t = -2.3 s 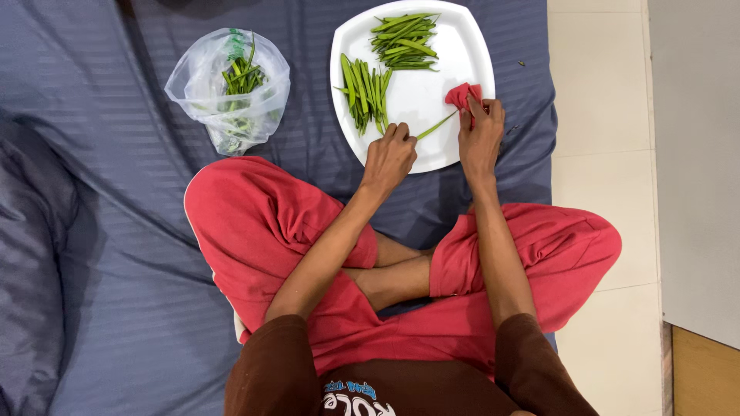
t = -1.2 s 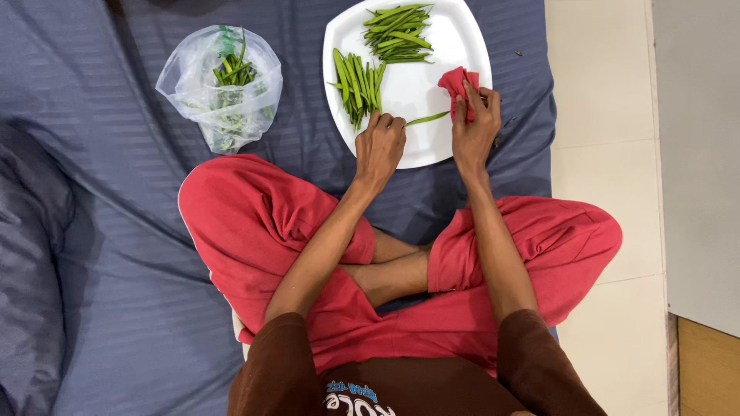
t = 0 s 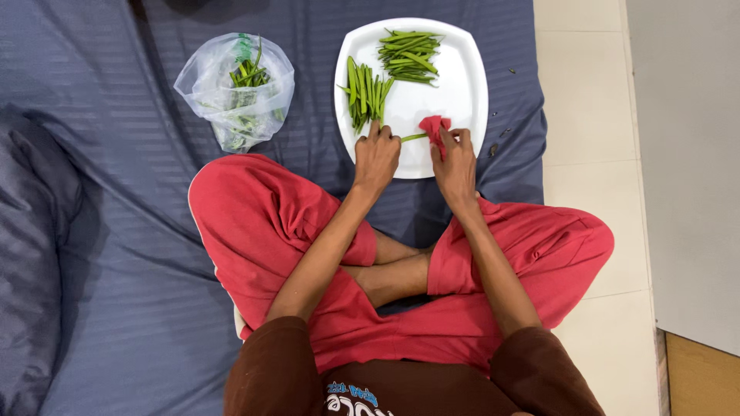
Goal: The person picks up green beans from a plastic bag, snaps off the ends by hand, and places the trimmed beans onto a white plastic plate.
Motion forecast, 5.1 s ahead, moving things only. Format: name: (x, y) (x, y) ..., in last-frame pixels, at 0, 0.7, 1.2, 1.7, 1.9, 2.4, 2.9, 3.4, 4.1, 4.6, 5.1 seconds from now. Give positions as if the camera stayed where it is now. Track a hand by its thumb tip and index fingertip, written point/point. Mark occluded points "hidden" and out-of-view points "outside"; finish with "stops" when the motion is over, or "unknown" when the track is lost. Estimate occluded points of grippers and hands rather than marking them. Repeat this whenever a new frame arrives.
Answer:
red cloth: (436, 131) (433, 108) (458, 110) (430, 121) (419, 125) (449, 119) (411, 123) (453, 108) (418, 124) (449, 112) (411, 123)
left hand: (391, 147)/(391, 148) (391, 147)/(392, 147) (408, 146)/(421, 136) (405, 139)/(403, 135) (405, 140)/(402, 136) (398, 144)/(398, 142) (406, 140)/(402, 140) stops
right hand: (435, 145)/(440, 129) (438, 128)/(434, 108) (459, 124)/(462, 107) (431, 136)/(433, 117) (420, 142)/(419, 126) (453, 132)/(454, 117) (417, 140)/(414, 123) (454, 118)/(460, 103) (424, 137)/(423, 122) (450, 124)/(455, 109) (418, 138)/(417, 124)

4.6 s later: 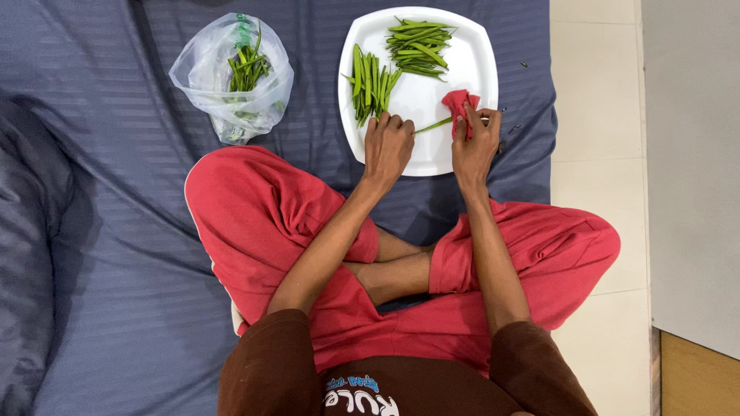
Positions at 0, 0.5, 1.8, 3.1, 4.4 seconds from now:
red cloth: (460, 105) (420, 116) (479, 102) (464, 107) (459, 105)
green bean: (430, 127) hidden (427, 138) (386, 108) (389, 102)
left hand: (411, 133)/(408, 133) (414, 134)/(411, 131) (425, 139)/(420, 130) (381, 91)/(371, 78) (242, 108)/(241, 101)
right hand: (461, 118)/(466, 103) (426, 132)/(426, 117) (479, 113)/(491, 99) (460, 121)/(467, 103) (451, 124)/(461, 103)

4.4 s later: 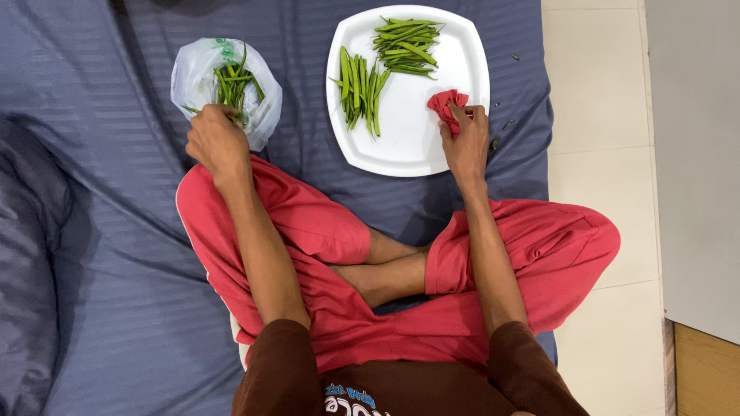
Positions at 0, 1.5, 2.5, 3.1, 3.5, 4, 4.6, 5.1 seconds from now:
red cloth: (447, 105) (463, 102) (452, 110) (430, 104) (450, 103) (415, 112) (423, 115) (433, 107)
green bean: (208, 113) (423, 126) (423, 127) (416, 126) stops
left hand: (231, 117)/(229, 110) (410, 140)/(408, 127) (398, 134)/(398, 129) (399, 138)/(399, 131) (398, 136)/(398, 131) (404, 133)/(399, 130) (394, 134)/(395, 128) (394, 134)/(396, 129)
right hand: (441, 124)/(450, 103) (463, 114)/(474, 95) (454, 118)/(462, 103) (432, 116)/(431, 99) (453, 112)/(455, 94) (419, 123)/(417, 107) (426, 128)/(427, 109) (439, 120)/(435, 101)

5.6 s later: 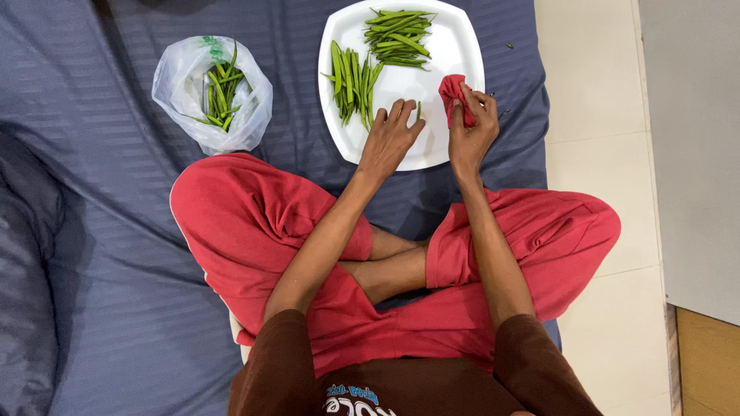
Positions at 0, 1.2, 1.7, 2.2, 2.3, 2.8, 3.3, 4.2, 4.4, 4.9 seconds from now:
red cloth: (454, 95) (445, 97) (406, 117) (432, 98) (445, 98) (409, 115) (444, 97) (446, 97) (423, 109) (423, 103)
left hand: (404, 132)/(418, 119) (386, 130)/(389, 127) (388, 131)/(390, 124) (390, 132)/(392, 122) (391, 134)/(392, 123) (396, 129)/(392, 122) (404, 131)/(393, 116) (388, 130)/(388, 125) stops
right hand: (457, 101)/(464, 82) (447, 110)/(448, 90) (406, 134)/(404, 113) (437, 115)/(434, 92) (450, 105)/(450, 87) (413, 127)/(410, 107) (448, 106)/(452, 85) (442, 101)/(447, 86) (422, 115)/(427, 101) (424, 108)/(425, 92)

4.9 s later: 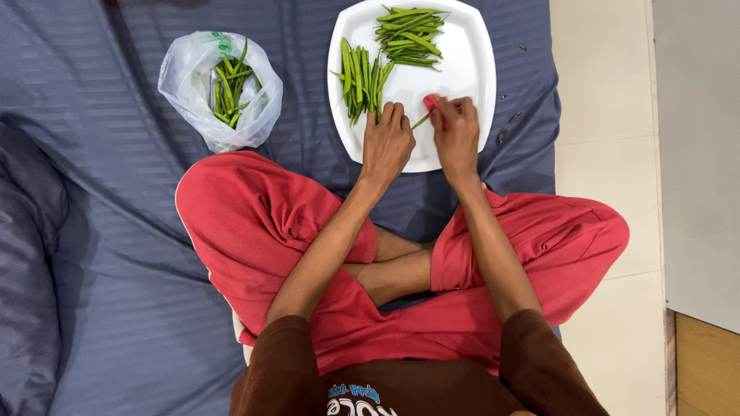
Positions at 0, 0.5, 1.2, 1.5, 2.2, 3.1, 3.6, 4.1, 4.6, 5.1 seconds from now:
red cloth: (435, 106) (462, 108) (461, 110) (459, 111) (434, 111) (451, 111) (449, 109) (449, 109) (463, 107) (423, 119)
green bean: (420, 122) (434, 120) (427, 125) (427, 119) (423, 122) (382, 109) (382, 109) (382, 109) hidden hidden
green bean: hidden hidden hidden hidden hidden hidden hidden (227, 55) (432, 112) (433, 107)
left hand: (403, 132)/(401, 129) (406, 133)/(435, 116) (411, 124)/(413, 112) (418, 125)/(413, 114) (403, 131)/(405, 122) (254, 99)/(247, 69) (241, 95)/(227, 92) (227, 67)/(220, 60) (405, 130)/(415, 105) (412, 132)/(410, 129)
right hand: (436, 112)/(437, 96) (461, 110)/(467, 94) (461, 109)/(469, 93) (459, 110)/(467, 93) (437, 120)/(436, 99) (443, 116)/(454, 97) (444, 117)/(451, 96) (441, 118)/(451, 96) (465, 113)/(470, 94) (425, 126)/(424, 109)

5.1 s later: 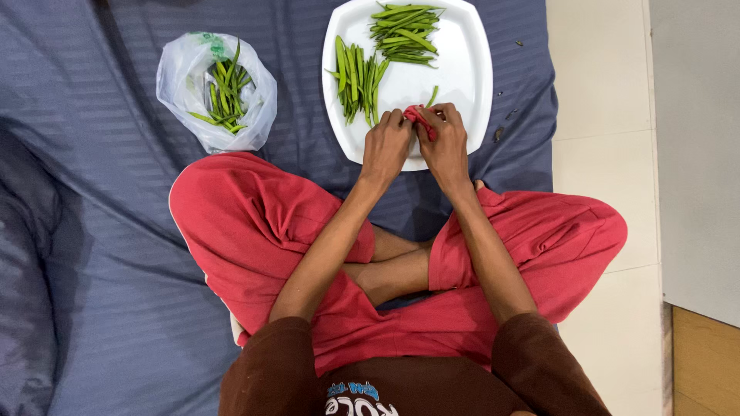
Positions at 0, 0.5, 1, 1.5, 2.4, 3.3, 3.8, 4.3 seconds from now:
red cloth: (417, 118) (438, 94) (431, 129) (433, 106) (430, 108) (468, 103) (433, 114) (457, 96)
green bean: (428, 105) (423, 112) (428, 117) (421, 115) (421, 119) (426, 130) (417, 121) (425, 116)
left hand: (407, 131)/(405, 128) (397, 130)/(401, 126) (401, 138)/(406, 129) (395, 137)/(402, 125) (398, 137)/(401, 128) (422, 129)/(415, 112) (402, 127)/(403, 122) (402, 125)/(401, 123)
right hand: (419, 125)/(418, 107) (441, 100)/(441, 81) (434, 137)/(432, 118) (436, 112)/(435, 92) (434, 114)/(430, 98) (467, 106)/(475, 87) (434, 117)/(433, 96) (458, 102)/(464, 83)

